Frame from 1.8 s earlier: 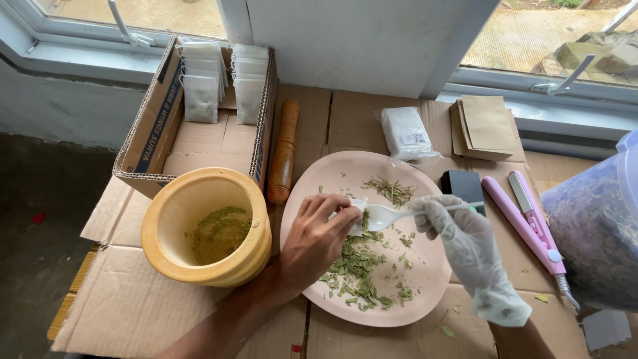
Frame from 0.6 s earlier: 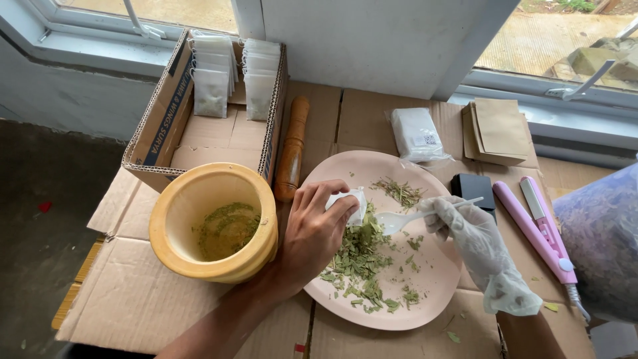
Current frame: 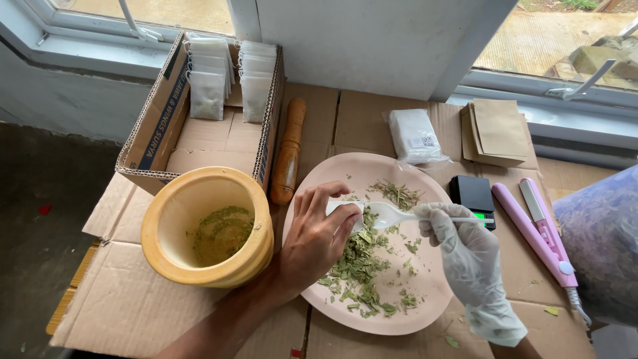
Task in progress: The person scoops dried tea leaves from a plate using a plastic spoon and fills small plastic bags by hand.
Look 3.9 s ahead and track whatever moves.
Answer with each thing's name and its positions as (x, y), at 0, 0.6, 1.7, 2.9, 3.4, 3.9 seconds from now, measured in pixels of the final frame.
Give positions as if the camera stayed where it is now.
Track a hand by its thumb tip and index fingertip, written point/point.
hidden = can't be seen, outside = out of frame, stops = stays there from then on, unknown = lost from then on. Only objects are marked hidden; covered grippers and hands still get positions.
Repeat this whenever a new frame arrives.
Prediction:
white plastic spoon: (407, 216) (392, 228) (399, 222) (390, 230) (424, 228) (406, 234)
small white tea bag: (348, 214) (364, 220) (352, 210) (362, 218) (349, 205) (348, 211)
left hand: (360, 219)/(357, 210) (367, 227)/(364, 219) (356, 212)/(358, 212) (366, 228)/(366, 217) (348, 207)/(351, 206) (360, 217)/(353, 212)
right hand: (432, 217)/(420, 211) (404, 244)/(399, 228) (422, 216)/(411, 222) (397, 241)/(391, 233) (453, 218)/(435, 221) (433, 230)/(424, 225)

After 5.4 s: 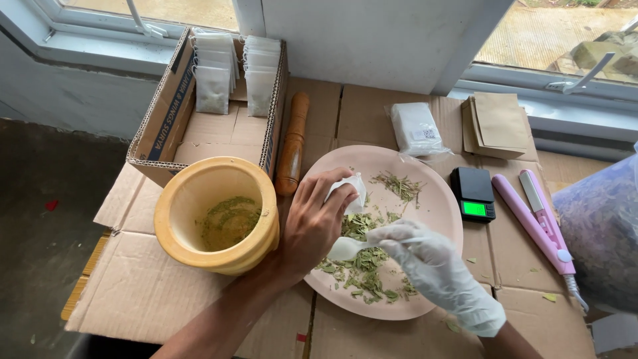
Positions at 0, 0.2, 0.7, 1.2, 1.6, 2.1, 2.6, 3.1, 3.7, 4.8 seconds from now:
white plastic spoon: (366, 245) (388, 235) (355, 237) (414, 211) (402, 200) (411, 209) (430, 202) (414, 211) (399, 218) (422, 215)
small white tea bag: (351, 192) (350, 191) (347, 192) (345, 192) (345, 192) (350, 200) (357, 204) (363, 214) (370, 219) (368, 214)
left hand: (352, 194)/(352, 190) (352, 191)/(349, 185) (351, 188)/(347, 191) (348, 190)/(345, 193) (349, 190)/(344, 194) (356, 197)/(351, 201) (360, 205)/(358, 200) (368, 217)/(369, 208) (373, 220)/(371, 214) (371, 214)/(367, 208)
right hand: (381, 245)/(368, 236) (402, 232)/(394, 228) (359, 238)/(357, 229) (427, 217)/(422, 225) (417, 194)/(409, 192) (432, 195)/(423, 199) (463, 190)/(445, 191) (437, 206)/(427, 201) (415, 225)/(405, 214) (448, 222)/(442, 215)

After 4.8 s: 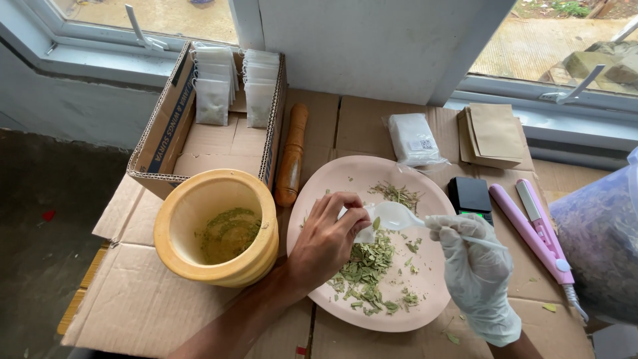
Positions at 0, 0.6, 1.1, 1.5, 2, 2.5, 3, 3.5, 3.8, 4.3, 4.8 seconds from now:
white plastic spoon: (421, 223) (417, 221) (407, 229) (417, 216) (428, 207) (411, 219) (396, 227) (430, 218) (431, 210) (432, 220) (429, 217)
small white tea bag: (367, 223) (363, 222) (356, 215) (355, 214) (359, 220) (363, 223) (359, 220) (355, 215) stops
left hand: (370, 224)/(366, 217) (367, 221)/(363, 217) (361, 215)/(357, 218) (360, 213)/(356, 216) (364, 218)/(361, 222) (367, 222)/(363, 215) (365, 222)/(360, 216) (359, 217)/(356, 212) (358, 214)/(353, 217) stops
right hand: (446, 231)/(440, 223) (442, 228)/(438, 220) (419, 213)/(412, 219) (440, 207)/(430, 208) (462, 196)/(445, 198) (434, 224)/(424, 215) (414, 243)/(407, 226) (466, 212)/(445, 212) (450, 201)/(440, 202) (450, 204)/(438, 210) (447, 208)/(439, 210)

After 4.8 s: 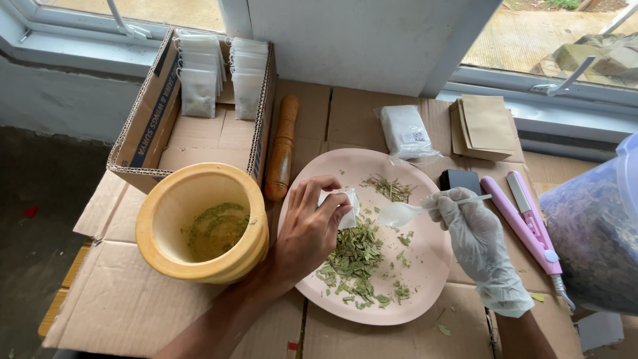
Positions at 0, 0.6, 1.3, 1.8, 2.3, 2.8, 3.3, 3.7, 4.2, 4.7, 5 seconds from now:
white plastic spoon: (421, 209) (426, 198) (399, 198) (394, 224) (415, 211) (401, 209) (390, 221) (384, 221) (406, 219) (390, 226) (414, 212)
small white tea bag: (345, 207) (345, 208) (339, 199) (340, 200) (344, 208) (347, 215) (360, 224) (364, 227) (362, 223) (364, 229) (366, 218)
left hand: (349, 207)/(344, 212) (351, 207)/(346, 212) (340, 198)/(336, 202) (341, 199)/(338, 196) (347, 207)/(345, 205) (353, 213)/(351, 207) (365, 228)/(364, 218) (371, 233)/(367, 222) (364, 224)/(362, 217) (368, 232)/(368, 222) (357, 210)/(362, 182)
right hand: (439, 201)/(430, 203) (433, 192)/(429, 190) (414, 200)/(409, 190) (424, 218)/(406, 216) (451, 197)/(433, 199) (434, 206)/(418, 201) (398, 235)/(390, 226) (391, 239)/(399, 255) (436, 225)/(431, 216) (413, 232)/(406, 225) (445, 213)/(434, 207)

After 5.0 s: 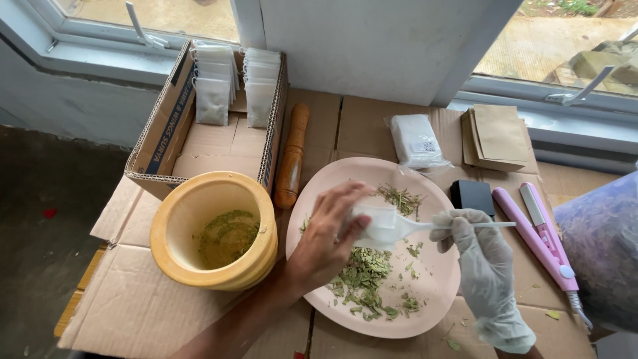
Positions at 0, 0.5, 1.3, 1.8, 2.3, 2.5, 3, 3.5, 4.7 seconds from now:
white plastic spoon: (427, 226) (430, 227) (436, 227) (463, 223) (415, 268) (407, 267) stops
small white tea bag: (376, 227) (380, 227) (385, 224) (374, 209) (364, 198) (360, 200) (366, 220) (360, 218) (383, 214)
left hand: (367, 219)/(372, 191) (360, 215)/(369, 206) (369, 230)/(372, 199) (361, 218)/(361, 188) (358, 215)/(357, 193) (360, 216)/(354, 206) (380, 239)/(383, 222) (376, 229)/(376, 216) (379, 241)/(380, 228)
right hand: (456, 225)/(446, 218) (457, 229)/(449, 224) (465, 226)/(457, 219) (499, 203)/(485, 211) (469, 267)/(469, 261) (494, 266)/(515, 258) (384, 230)/(385, 212) (376, 245)/(378, 235) (372, 237)/(382, 228)

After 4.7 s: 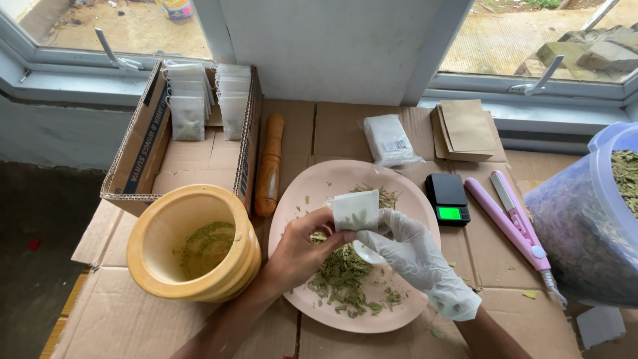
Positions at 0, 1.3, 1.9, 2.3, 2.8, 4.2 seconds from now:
small white tea bag: (356, 211) (363, 226) (360, 222) (356, 220) (356, 215) (360, 219)
left hand: (352, 238)/(353, 225) (348, 238)/(351, 205) (352, 242)/(349, 209) (350, 241)/(348, 201) (353, 240)/(345, 198) (353, 246)/(355, 211)
right hand: (348, 235)/(357, 225) (356, 233)/(362, 215) (356, 234)/(363, 211) (358, 232)/(367, 218) (355, 227)/(361, 218) (350, 233)/(358, 218)

